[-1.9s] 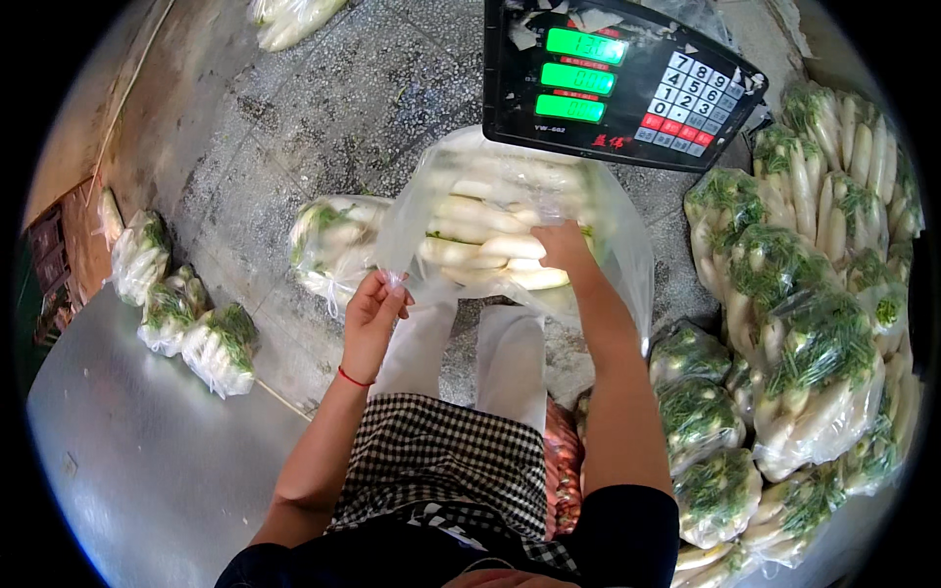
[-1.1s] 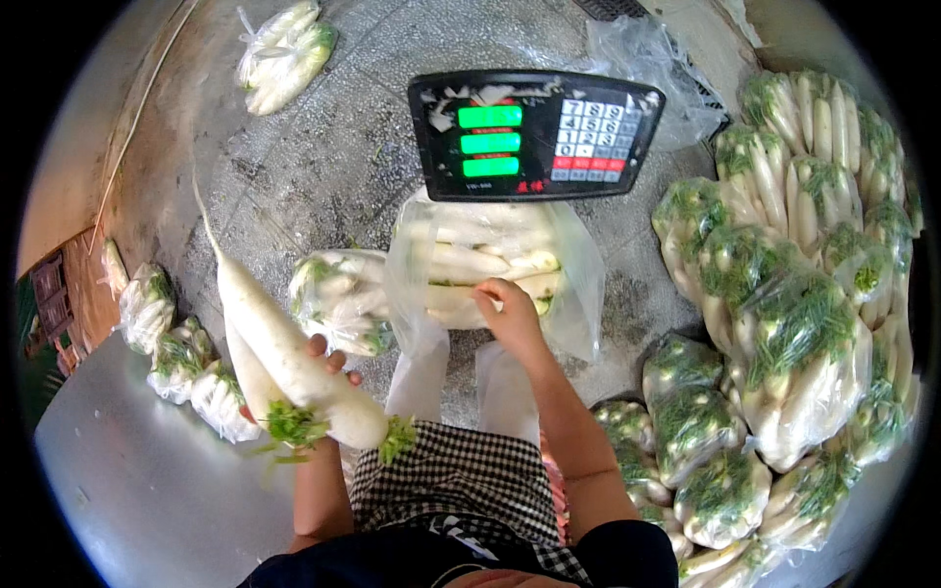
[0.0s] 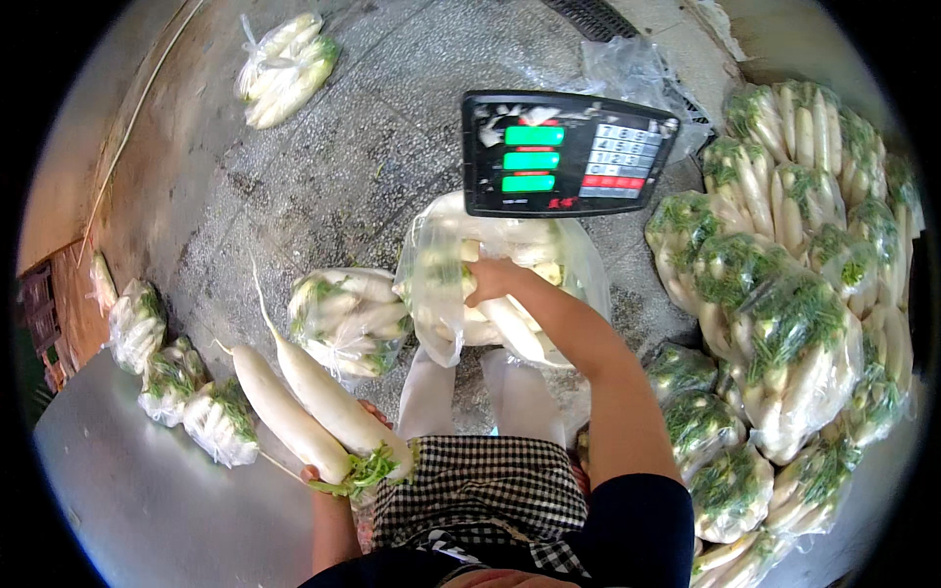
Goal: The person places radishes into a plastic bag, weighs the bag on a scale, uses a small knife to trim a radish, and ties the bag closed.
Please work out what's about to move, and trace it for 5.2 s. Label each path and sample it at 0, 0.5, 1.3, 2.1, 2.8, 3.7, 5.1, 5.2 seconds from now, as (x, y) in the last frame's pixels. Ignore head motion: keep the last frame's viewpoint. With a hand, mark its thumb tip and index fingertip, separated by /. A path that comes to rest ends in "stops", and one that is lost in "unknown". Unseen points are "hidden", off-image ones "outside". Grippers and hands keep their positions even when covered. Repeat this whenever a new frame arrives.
pair of white radishes: (312, 412) (371, 441) (513, 456) (605, 564) (716, 533) (792, 546) hidden hidden
pair of white radishes: (515, 323) (577, 408) (519, 502) (572, 571) (682, 543) (774, 536) hidden hidden
left hand: (312, 480)/(358, 401) (423, 515)/(420, 439) (502, 521)/(533, 467) outside/(589, 556) (688, 558)/(702, 525) (784, 547)/(793, 538) (648, 489)/(634, 466) (620, 489)/(600, 467)
right hand: (472, 304)/(464, 273) (592, 396)/(563, 330) (517, 520)/(545, 477) (577, 584)/(586, 563) (690, 558)/(692, 541) (777, 551)/(770, 554) (791, 529)/(790, 525) (783, 521)/(781, 516)

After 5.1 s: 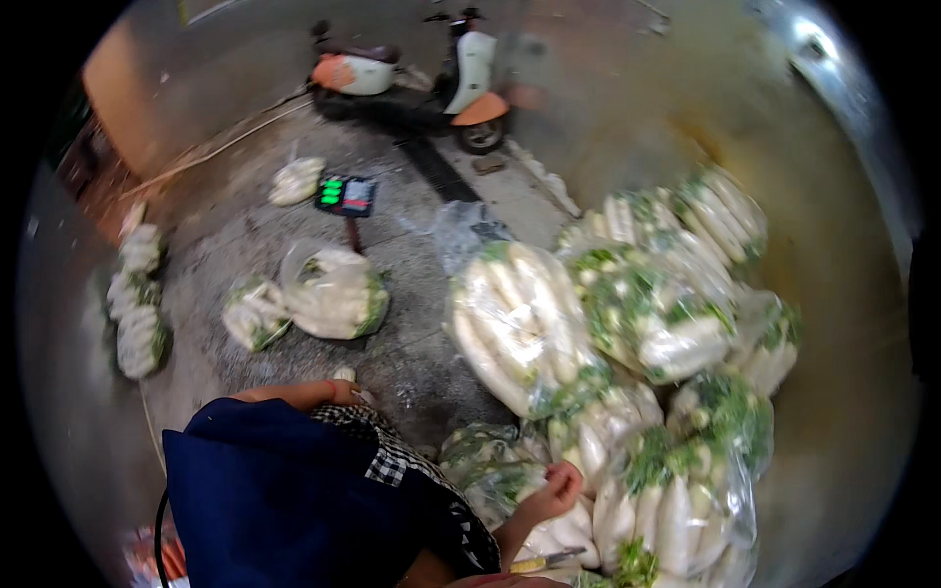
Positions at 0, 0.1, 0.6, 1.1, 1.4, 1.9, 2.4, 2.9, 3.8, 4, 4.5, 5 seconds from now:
clear plastic bag of white radishes: (335, 290) (335, 290) (335, 290) (328, 289) (332, 292) (332, 292) (332, 292) (332, 292) (332, 292) (332, 292) (331, 288) (309, 247)
single white radish: hidden hidden hidden (290, 263) (296, 261) (258, 255) (353, 331) outside hidden hidden hidden hidden
left hand: (364, 408)/(362, 395) (343, 406)/(339, 396) (297, 331)/(293, 323) (277, 270)/(278, 270) (263, 277)/(262, 271) (287, 302)/(303, 307) (368, 384)/(387, 363) (310, 357)/(309, 357) (272, 300)/(269, 294) (281, 265)/(264, 253) (278, 264)/(285, 257) (275, 250)/(282, 250)
right hand: (563, 473)/(559, 467) (506, 423)/(501, 419) (311, 263)/(311, 268) (349, 299)/(356, 297) (351, 295)/(352, 290) (296, 329)/(296, 321) (364, 403)/(378, 402) (571, 582)/outside (318, 316)/(322, 308) (300, 292)/(304, 292) (382, 296)/(387, 288) (363, 324)/(362, 320)

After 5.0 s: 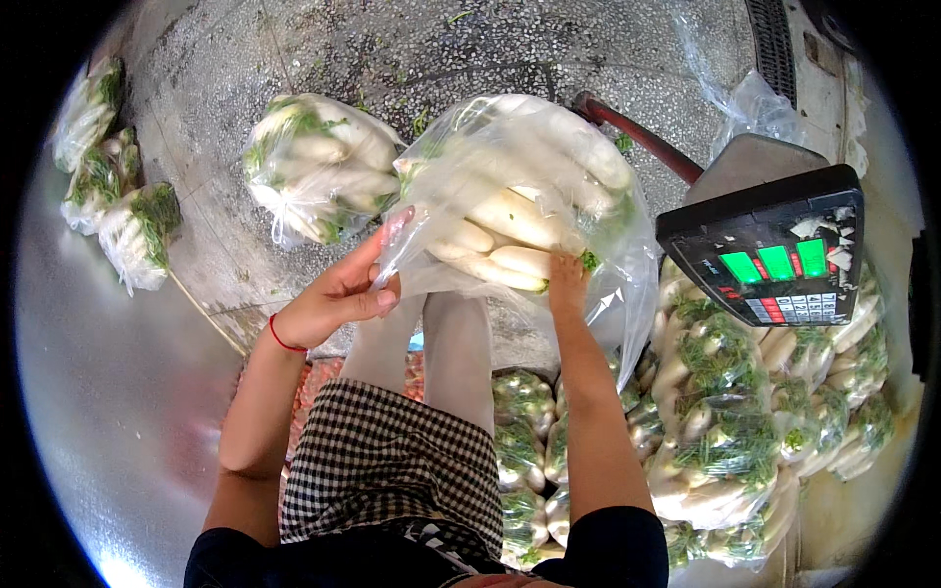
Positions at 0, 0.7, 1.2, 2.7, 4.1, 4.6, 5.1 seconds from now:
clear plastic bag of white radishes: (518, 203) (532, 212) (505, 226) (511, 245) (523, 247) (493, 217) (508, 229)
large blemished white radish: (515, 215) (511, 215) (510, 229) (520, 273) (515, 370) (510, 257) (510, 257)
left hand: (397, 301)/(409, 218) (405, 261)/(427, 200) (414, 296)/(440, 214) (416, 286)/(438, 218) (404, 294)/(412, 242) (371, 288)/(382, 224) (375, 267)/(352, 199)
right hand: (558, 271)/(556, 250) (557, 250)/(566, 210) (538, 277)/(562, 230) (575, 292)/(556, 281) (501, 418)/(530, 352) (567, 281)/(561, 280) (570, 336)/(610, 325)

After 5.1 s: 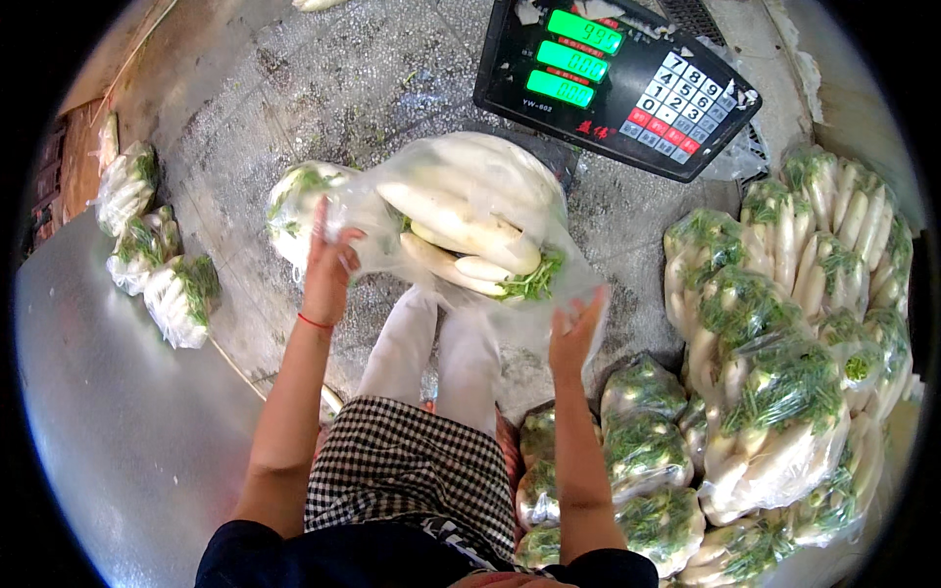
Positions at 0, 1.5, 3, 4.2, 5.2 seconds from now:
clear plastic bag of white radishes: (470, 220) (452, 218) (475, 221) (497, 212) (488, 210)
large blemished white radish: (463, 228) (438, 215) (485, 230) stops
left hand: (347, 242)/(331, 202) (409, 372)/(409, 357) (437, 320)/(454, 295) (475, 221)/(490, 213) (472, 266)/(486, 255)
right hand: (561, 312)/(598, 291) (458, 238)/(474, 231) (524, 340)/(512, 349) (522, 306)/(514, 289) (507, 294)/(499, 285)

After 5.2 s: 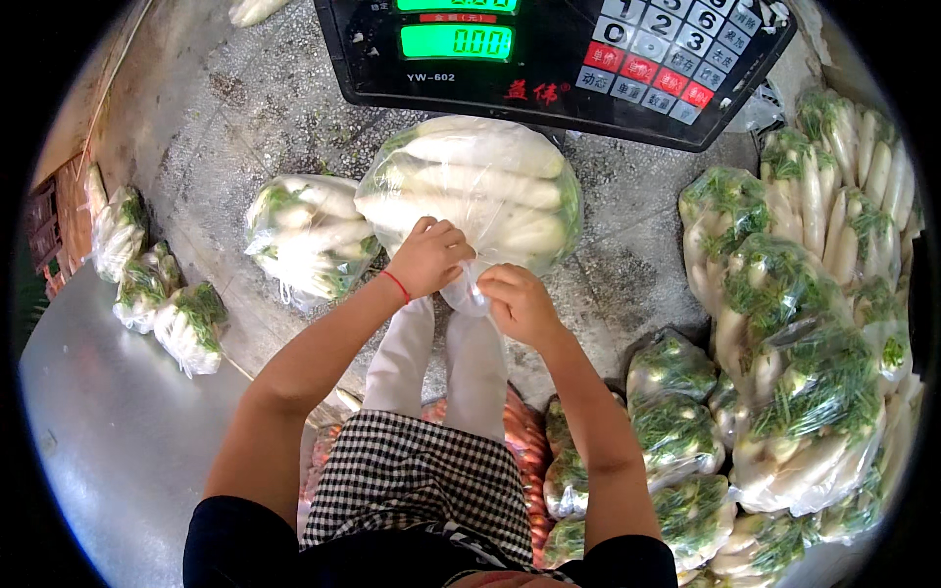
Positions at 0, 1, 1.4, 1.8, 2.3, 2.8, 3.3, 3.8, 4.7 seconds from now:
clear plastic bag of white radishes: (470, 198) (476, 207) (477, 208) (489, 223) (489, 223) (489, 223) (480, 210) (477, 201) (477, 201)
small knife with yellow handle: hidden hidden hidden hidden (688, 570) (672, 555) (497, 284) (498, 261) (489, 264)
left hand: (453, 271)/(467, 257) (455, 259)/(476, 236) (316, 213)/(314, 191) (417, 398)/(436, 374) (372, 383)/(376, 357) (428, 420)/(430, 396) (441, 282)/(443, 275) (447, 233)/(457, 199) (445, 247)/(452, 205)
right hand: (494, 302)/(483, 293) (581, 312)/(586, 293) (679, 276)/(680, 261) (644, 415)/(654, 406) (672, 574)/(677, 575) (669, 557)/(674, 553) (507, 296)/(494, 300) (510, 266)/(490, 280) (497, 275)/(475, 279)

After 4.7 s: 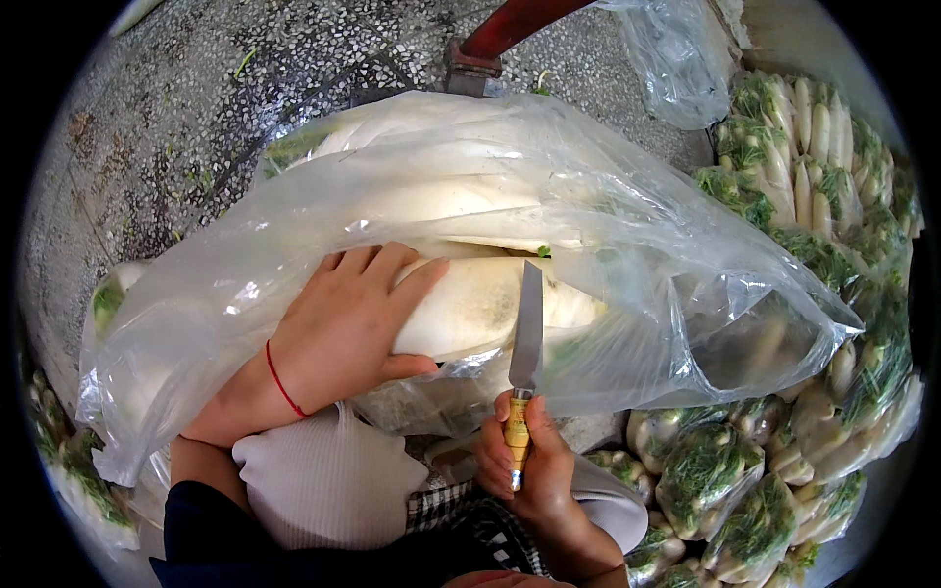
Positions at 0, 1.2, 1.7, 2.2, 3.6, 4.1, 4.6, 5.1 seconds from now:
large blemished white radish: (448, 306) (451, 312) (443, 302) (443, 302) (426, 316) stops
small knife with yellow handle: (523, 379) (513, 371) (522, 372) (524, 361) (514, 367) (534, 404) (479, 388) (477, 369)
left hand: (422, 367)/(425, 273) (413, 379)/(425, 285) (422, 432)/(461, 411) (431, 416)/(443, 399) (399, 374)/(393, 271) (406, 379)/(393, 272) (403, 380)/(392, 275) (399, 380)/(391, 279)
right hand: (544, 394)/(506, 415) (526, 393)/(491, 410) (549, 386)/(509, 394) (539, 369)/(506, 375) (530, 370)/(500, 383) (524, 418)/(530, 396) (473, 434)/(492, 405) (465, 419)/(492, 393)

